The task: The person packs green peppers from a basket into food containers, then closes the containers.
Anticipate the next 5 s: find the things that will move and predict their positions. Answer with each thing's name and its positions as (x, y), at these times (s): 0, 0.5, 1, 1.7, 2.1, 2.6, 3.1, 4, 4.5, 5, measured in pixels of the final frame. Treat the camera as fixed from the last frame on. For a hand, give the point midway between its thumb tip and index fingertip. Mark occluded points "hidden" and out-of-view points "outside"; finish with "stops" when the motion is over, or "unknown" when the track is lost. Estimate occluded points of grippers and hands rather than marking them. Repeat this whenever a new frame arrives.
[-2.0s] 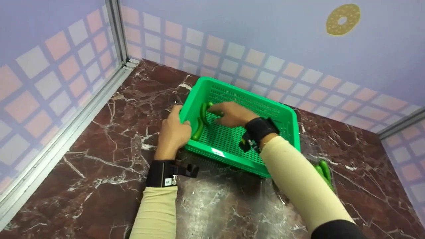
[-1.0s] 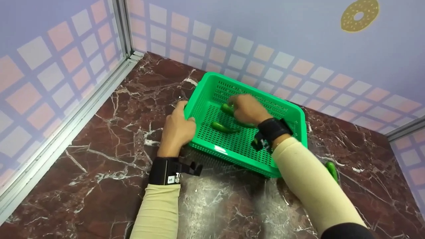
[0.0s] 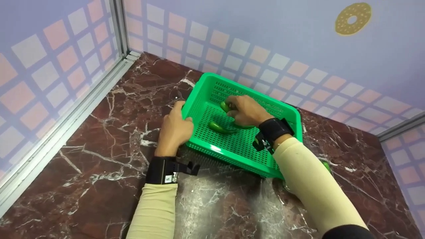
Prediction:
green pepper: (226, 107) (242, 104) (255, 108) (292, 112) (318, 132) (303, 159) (301, 174) hidden hidden hidden
right hand: (224, 110) (238, 102) (250, 107) (285, 109) (313, 126) (299, 153) (294, 160) (294, 180) (301, 154) (243, 118)

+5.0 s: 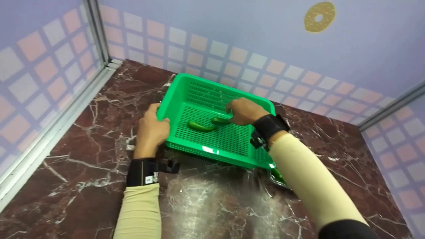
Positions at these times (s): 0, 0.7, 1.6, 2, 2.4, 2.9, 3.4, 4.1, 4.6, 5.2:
green pepper: (221, 121) (219, 123) (229, 111) (231, 105) (243, 111) (285, 130) (287, 160) (281, 166) (281, 166) hidden
right hand: (225, 116) (225, 122) (232, 115) (236, 110) (248, 114) (282, 132) (282, 159) (288, 158) (255, 125) (196, 127)

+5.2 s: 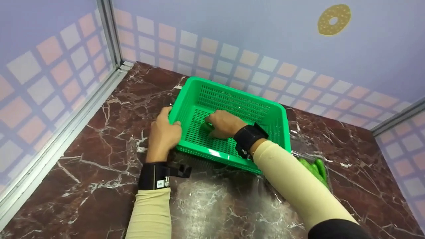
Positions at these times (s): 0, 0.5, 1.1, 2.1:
curved green pepper: (210, 126) (211, 126) (212, 126) (231, 114)
right hand: (206, 130) (214, 127) (216, 126) (230, 118)

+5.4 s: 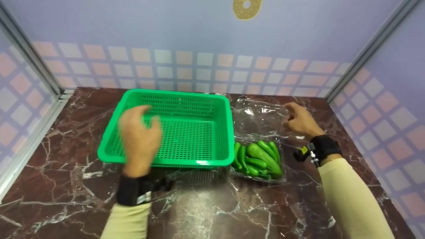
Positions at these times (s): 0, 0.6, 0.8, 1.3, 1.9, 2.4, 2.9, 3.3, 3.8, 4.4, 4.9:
left hand: (153, 110) (243, 105) (248, 116) (241, 147) (248, 174) (239, 164) (239, 168) (239, 168) (240, 170) stops
right hand: (282, 114) (288, 124) (288, 127) (287, 153) (288, 167) (287, 167) (281, 168) (271, 172) stops

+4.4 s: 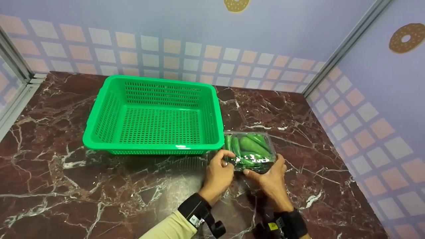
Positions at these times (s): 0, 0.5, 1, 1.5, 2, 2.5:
right hand: (259, 160) (259, 159) (259, 159) (274, 158) (275, 161) (273, 164)

